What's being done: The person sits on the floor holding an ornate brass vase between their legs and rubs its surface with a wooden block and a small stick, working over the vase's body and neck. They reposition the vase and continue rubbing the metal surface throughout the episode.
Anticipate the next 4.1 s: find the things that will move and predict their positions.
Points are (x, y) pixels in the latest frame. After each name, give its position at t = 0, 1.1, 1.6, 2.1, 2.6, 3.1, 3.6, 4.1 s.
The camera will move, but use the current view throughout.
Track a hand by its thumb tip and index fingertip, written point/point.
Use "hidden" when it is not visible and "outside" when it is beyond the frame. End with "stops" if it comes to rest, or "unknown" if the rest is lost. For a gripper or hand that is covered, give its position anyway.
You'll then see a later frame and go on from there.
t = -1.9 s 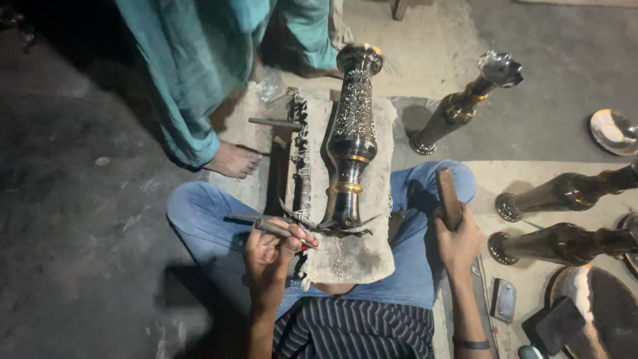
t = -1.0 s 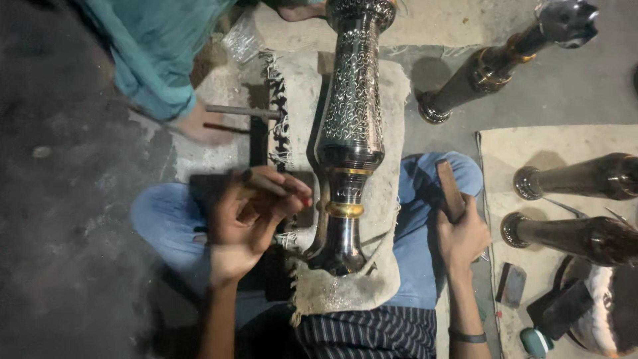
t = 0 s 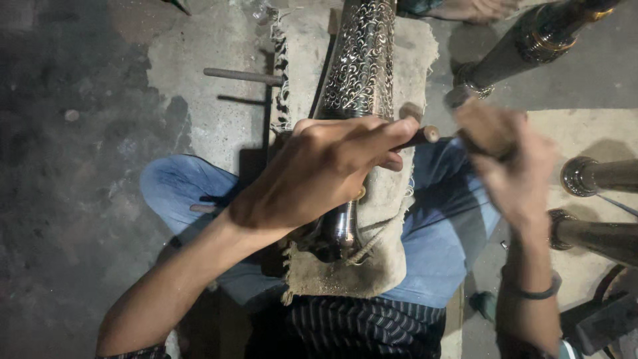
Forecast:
wooden block mallet: (488, 130) (580, 102) (487, 110) (530, 143) (504, 159) (579, 142) (496, 105) (511, 69)
small metal chisel: (414, 138) (431, 130) (434, 130) (425, 137) (440, 141) (457, 143) (440, 130) (405, 132)
left hand: (378, 155)/(413, 127) (379, 131)/(434, 110) (399, 130)/(420, 121) (393, 137)/(430, 129) (410, 155)/(456, 120) (429, 145)/(460, 127) (402, 133)/(438, 110) (377, 156)/(398, 123)
right hand: (477, 154)/(490, 124) (503, 147)/(568, 73) (500, 150)/(499, 83) (488, 169)/(520, 135) (464, 180)/(498, 153) (500, 172)/(550, 125) (506, 143)/(519, 86) (509, 122)/(484, 54)

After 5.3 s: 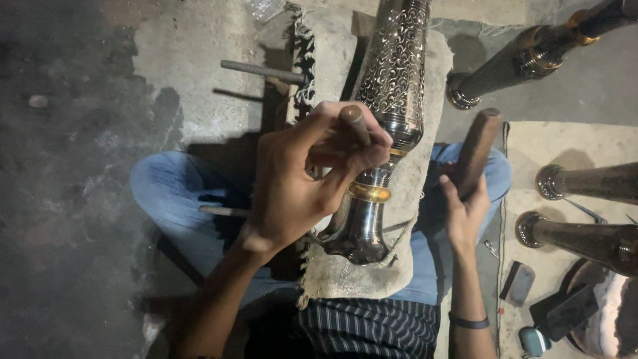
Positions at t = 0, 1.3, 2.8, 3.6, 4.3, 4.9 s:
wooden block mallet: (476, 155) (460, 121) (568, 61) (401, 52) (505, 27) (361, 44)
small metal chisel: (359, 128) (400, 147) (425, 129) (365, 129) (340, 122) (336, 114)
left hand: (383, 151)/(373, 131) (386, 152)/(410, 136) (393, 146)/(423, 115) (360, 137)/(368, 135) (342, 131)/(346, 122) (335, 116)/(342, 121)
right hand: (443, 172)/(455, 160) (538, 136)/(522, 74) (538, 117)/(546, 57) (495, 85)/(470, 35) (437, 85)/(413, 25) (452, 63)/(408, 7)

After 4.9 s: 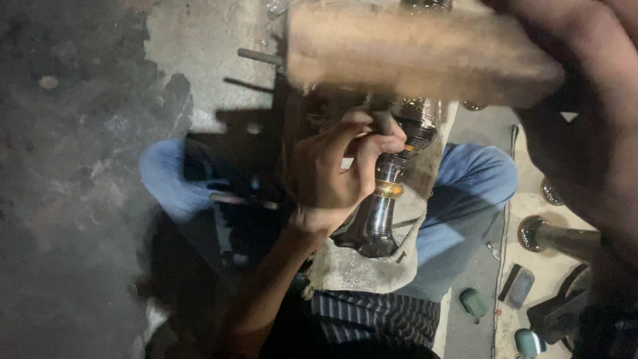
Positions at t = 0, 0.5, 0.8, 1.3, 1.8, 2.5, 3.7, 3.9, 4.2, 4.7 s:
wooden block mallet: (424, 57) (393, 74) (456, 49) (565, 90) (604, 114) (439, 72) (364, 87) (370, 73) (391, 39) (369, 68)
small metal chisel: (384, 125) (388, 121) (385, 109) (441, 121) (446, 127) (398, 123) (370, 129) (373, 123) (375, 110) (379, 108)
left hand: (382, 127)/(390, 132) (380, 128)/(391, 123) (394, 112)/(402, 107) (409, 128)/(442, 103) (411, 137)/(442, 106) (396, 134)/(402, 118) (380, 135)/(377, 131) (381, 135)/(376, 125) (385, 130)/(356, 96) (377, 131)/(387, 124)
right hand: (521, 82)/(487, 24) (464, 36)/(438, 11) (523, 99)/(543, 1) (511, 134)/(552, 106) (578, 163)/(585, 117) (490, 81)/(477, 45) (479, 66)/(423, 26) (477, 58)/(422, 19) (503, 46)/outside (478, 52)/outside

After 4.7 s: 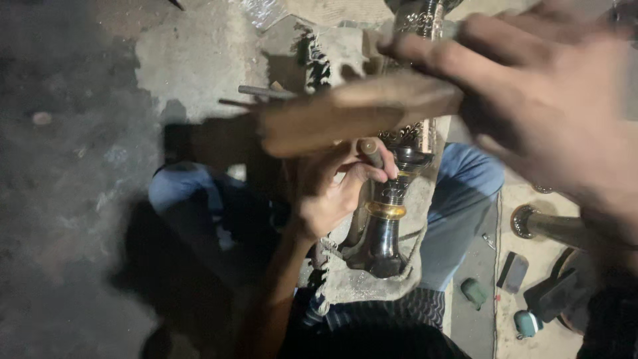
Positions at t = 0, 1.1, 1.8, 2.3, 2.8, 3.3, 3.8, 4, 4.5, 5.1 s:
wooden block mallet: (361, 115) (355, 105) (524, 203) (533, 245) (397, 323) (487, 254) (510, 226) (520, 216) (516, 194) (514, 193)
small metal chisel: (373, 155) (337, 154) (325, 245) (335, 305) (348, 301) (362, 250) (465, 231) (464, 228) (472, 224) (477, 226)
left hand: (373, 175)/(381, 168) (353, 163)/(341, 154) (333, 248)/(315, 240) (349, 312)/(343, 303) (341, 329)/(360, 283) (377, 260)/(373, 243) (444, 256)/(467, 219) (449, 248)/(477, 212) (463, 248)/(480, 217) (467, 240)/(480, 227)
right hand: (458, 97)/(405, 43) (458, 77)/(403, 39) (494, 212)/(520, 206) (488, 262)/(505, 246) (432, 322)/(440, 302) (461, 270)/(486, 250) (473, 249)/(498, 233) (485, 241)/(496, 222) (485, 218)/(496, 202) (480, 216)/(493, 204)

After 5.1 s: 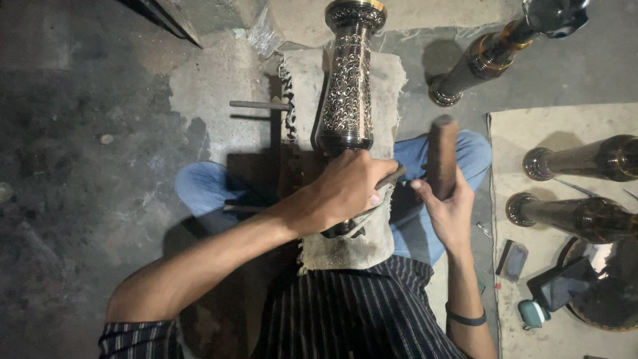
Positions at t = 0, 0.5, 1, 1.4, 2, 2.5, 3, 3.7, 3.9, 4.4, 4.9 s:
wooden block mallet: (442, 158) (420, 169) (455, 144) (421, 167) (450, 168) (451, 170) (452, 164) (365, 161) (403, 126) (431, 186) (434, 183)
small metal chisel: (390, 178) (393, 178) (391, 179) (389, 182) (393, 192) (390, 191) (385, 194) (349, 193) (361, 187) (380, 202) (377, 195)
left hand: (383, 190)/(392, 179) (386, 181)/(390, 178) (381, 192)/(391, 176) (379, 187)/(384, 179) (378, 200)/(392, 182) (376, 201)/(395, 181) (375, 202)/(388, 182) (345, 202)/(347, 187) (357, 205)/(361, 186) (367, 212)/(384, 189) (364, 210)/(380, 181)
right hand: (413, 179)/(428, 170) (412, 198)/(424, 166) (429, 174)/(450, 156) (421, 200)/(431, 168) (418, 191)/(444, 161) (416, 193)/(440, 171) (416, 193)/(441, 160) (405, 180)/(382, 142) (389, 162)/(404, 121) (408, 203)/(419, 174) (412, 200)/(431, 170)

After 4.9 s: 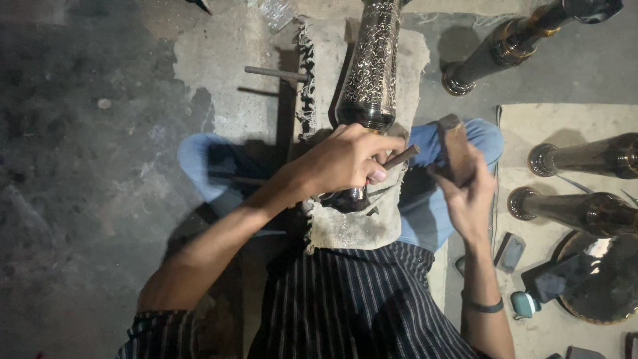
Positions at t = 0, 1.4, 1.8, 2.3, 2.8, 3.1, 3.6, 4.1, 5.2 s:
wooden block mallet: (457, 152) (365, 112) (425, 102) (490, 129) (439, 161) (453, 142) (502, 121) (493, 90) (370, 108)
small metal chisel: (399, 159) (352, 152) (372, 155) (390, 167) (386, 168) (373, 152) (389, 162) (374, 160) (353, 154)
left hand: (383, 174)/(403, 144) (354, 168)/(351, 159) (365, 167)/(371, 151) (377, 185)/(392, 155) (375, 178)/(390, 166) (367, 174)/(376, 149) (372, 174)/(389, 152) (359, 164)/(371, 158) (345, 167)/(349, 159)
right hand: (431, 170)/(456, 138) (428, 127)/(393, 84) (417, 135)/(423, 81) (448, 163)/(479, 129) (430, 181)/(445, 147) (427, 170)/(451, 138) (447, 150)/(479, 127) (440, 134)/(475, 100) (427, 129)/(388, 85)

